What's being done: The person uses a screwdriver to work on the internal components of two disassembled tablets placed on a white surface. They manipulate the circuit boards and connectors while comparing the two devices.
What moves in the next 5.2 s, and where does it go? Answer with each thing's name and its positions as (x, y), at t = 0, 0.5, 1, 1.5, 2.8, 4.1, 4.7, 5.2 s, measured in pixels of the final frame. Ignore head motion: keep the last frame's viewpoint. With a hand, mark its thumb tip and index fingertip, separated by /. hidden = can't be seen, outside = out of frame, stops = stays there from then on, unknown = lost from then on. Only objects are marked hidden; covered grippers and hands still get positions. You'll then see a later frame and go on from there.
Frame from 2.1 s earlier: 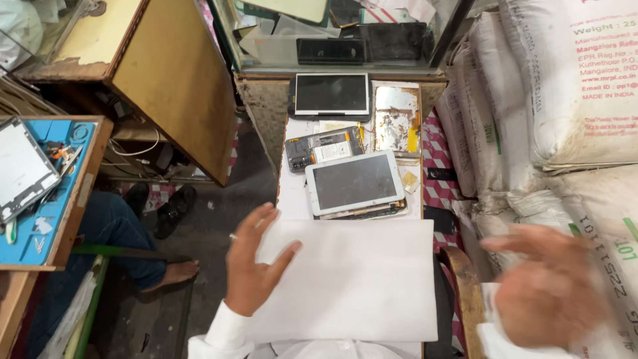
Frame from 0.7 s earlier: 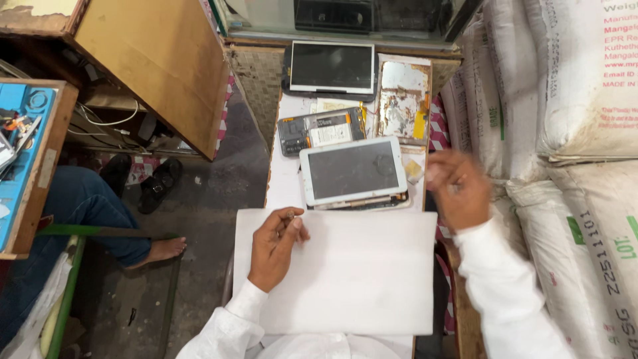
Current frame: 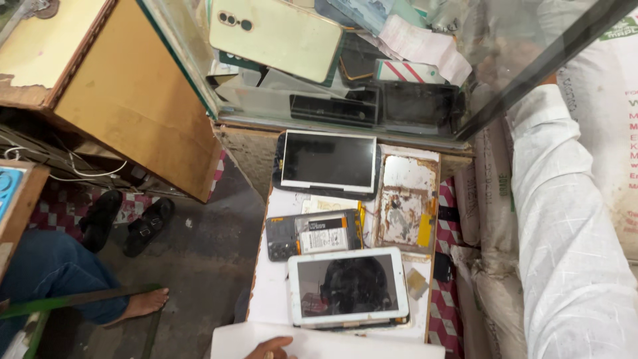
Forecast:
white tablet with blue circuit board: (347, 286) (347, 286) (347, 286) (347, 286) (347, 286) (347, 286) (353, 271) (357, 259)
left hand: (290, 338)/(288, 329) (293, 338)/(294, 330) (292, 337)/(293, 330) (292, 339)/(295, 333) outside/(315, 358) outside (324, 328)/(310, 262) (319, 294)/(318, 270)
right hand: (507, 34)/(490, 38) (551, 96)/(493, 88) (472, 49)/(462, 49) (411, 84)/(397, 72) (427, 323)/(416, 301) outside outside outside

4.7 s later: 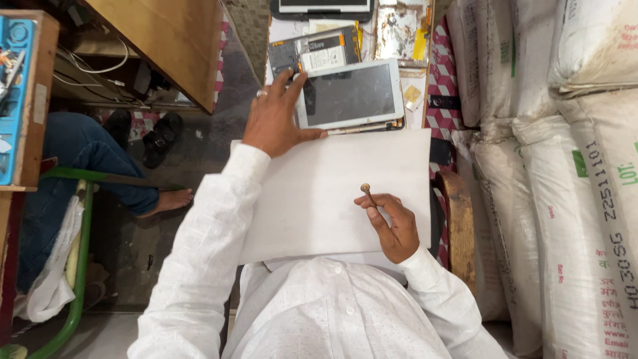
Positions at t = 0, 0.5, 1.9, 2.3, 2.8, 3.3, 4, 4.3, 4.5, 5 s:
white tablet with blue circuit board: (349, 96) (352, 78) (331, 191) (332, 190) (334, 187) (334, 189) (346, 197) stops
copper-coloured precision screwdriver: (372, 200) (378, 200) (408, 185) (412, 182) (372, 187) (399, 173) (389, 169) (402, 163) (409, 165) (418, 178)
left hand: (325, 138)/(303, 73) (316, 97)/(313, 76) (303, 211)/(297, 208) (297, 237)/(288, 200) (295, 228)/(282, 206) (295, 231)/(280, 214) (323, 252)/(310, 237) (316, 252)/(314, 234) (315, 242)/(313, 223) (315, 231)/(314, 215)
right hand: (370, 207)/(363, 204) (374, 208)/(367, 206) (403, 192)/(395, 192) (407, 191)/(398, 190) (376, 196)/(373, 192) (395, 183)/(388, 182) (389, 181)/(380, 184) (399, 173)/(388, 171) (407, 177)/(395, 175) (409, 180)/(401, 175)

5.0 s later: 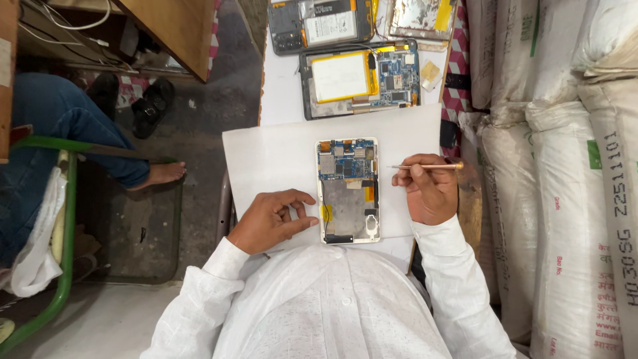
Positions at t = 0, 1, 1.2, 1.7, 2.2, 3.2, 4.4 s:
copper-coloured precision screwdriver: (429, 167) (408, 175) (407, 174) (394, 180) (392, 176) (442, 145) (298, 349)
left hand: (315, 223)/(314, 206) (315, 219)/(313, 202) (314, 218)/(312, 201) (328, 209)/(327, 181) (333, 194)/(327, 160) (340, 183)/(325, 138) (393, 268)/(403, 265)
right hand: (418, 169)/(410, 163) (408, 172)/(402, 163) (405, 171)/(400, 162) (387, 177)/(386, 171) (386, 177)/(385, 169) (473, 152)/(447, 141) outside/(275, 352)

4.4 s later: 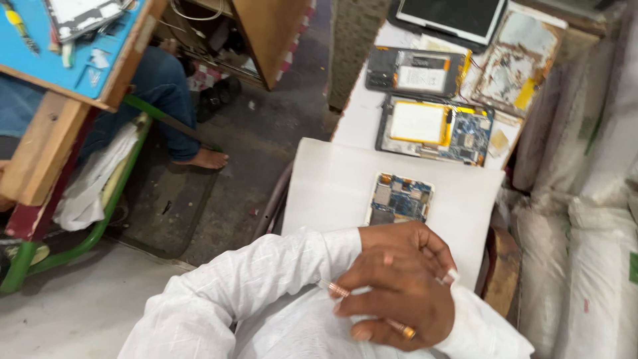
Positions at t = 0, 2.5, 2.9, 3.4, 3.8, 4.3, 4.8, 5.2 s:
copper-coloured precision screwdriver: (369, 310) hidden (392, 144) (393, 158) (361, 208) (364, 207) (363, 202) (359, 210)
left hand: (442, 278)/(450, 279) (388, 44)/(395, 35) (386, 31)/(393, 35) (408, 37)/(410, 47) (472, 302)/(494, 278) (446, 340)/(468, 326) (445, 347)/(462, 336) (439, 349)/(452, 338)
right hand: (353, 333)/(344, 308) (510, 109)/(500, 97) (347, 175)/(364, 149) (365, 177)/(357, 175) (356, 231)/(345, 233) (347, 243)/(342, 241) (343, 242)/(340, 239) (349, 244)/(342, 240)

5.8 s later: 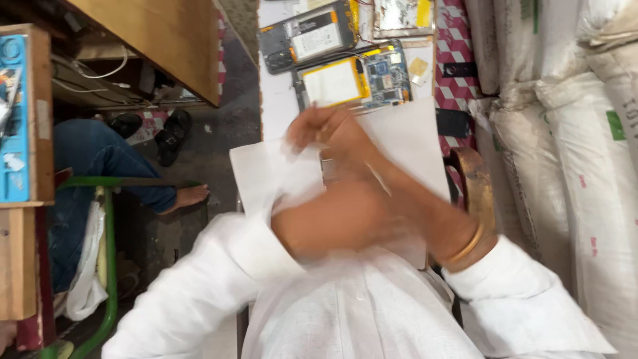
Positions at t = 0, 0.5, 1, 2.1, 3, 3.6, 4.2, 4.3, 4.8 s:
copper-coloured precision screwdriver: (281, 130) (262, 51) (195, 255) (421, 210) (408, 180) (410, 178) stops
left hand: (375, 211)/(376, 200) (204, 9)/(200, 4) (178, 8)/(176, 14) (348, 195)/(333, 156) (336, 253)/(346, 166) (346, 243)/(342, 161) (352, 222)/(340, 157) stops
right hand: (293, 145)/(289, 141) (212, 81)/(217, 70) (185, 290)/(168, 289) (429, 216)/(411, 185) (404, 178)/(400, 167) (405, 175)/(400, 162) (407, 176)/(399, 167) (405, 177)/(398, 168) (407, 176)/(407, 167)

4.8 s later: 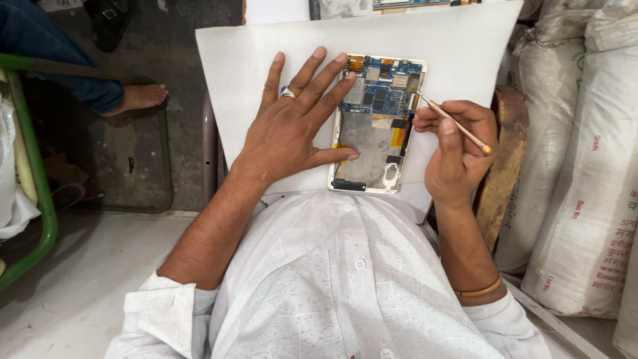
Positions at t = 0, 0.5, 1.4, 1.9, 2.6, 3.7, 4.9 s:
white tablet with blue circuit board: (376, 124) (390, 121) (406, 124) (411, 125) (385, 126) (400, 128) (397, 130)
copper-coloured precision screwdriver: (454, 122) (453, 119) (479, 87) (484, 54) (468, 54) (475, 56) (428, 138)
left hand: (356, 168)/(353, 80) (356, 166)/(356, 78) (360, 137)/(354, 82) (364, 131)/(352, 65) (363, 131)/(343, 69) (360, 139)/(342, 73) (335, 95)/(342, 71)
right hand: (447, 119)/(447, 106) (443, 121)/(441, 108) (460, 92)/(523, 54) (464, 62)/(537, 21) (449, 62)/(519, 28) (455, 60)/(528, 27) (420, 137)/(416, 117)

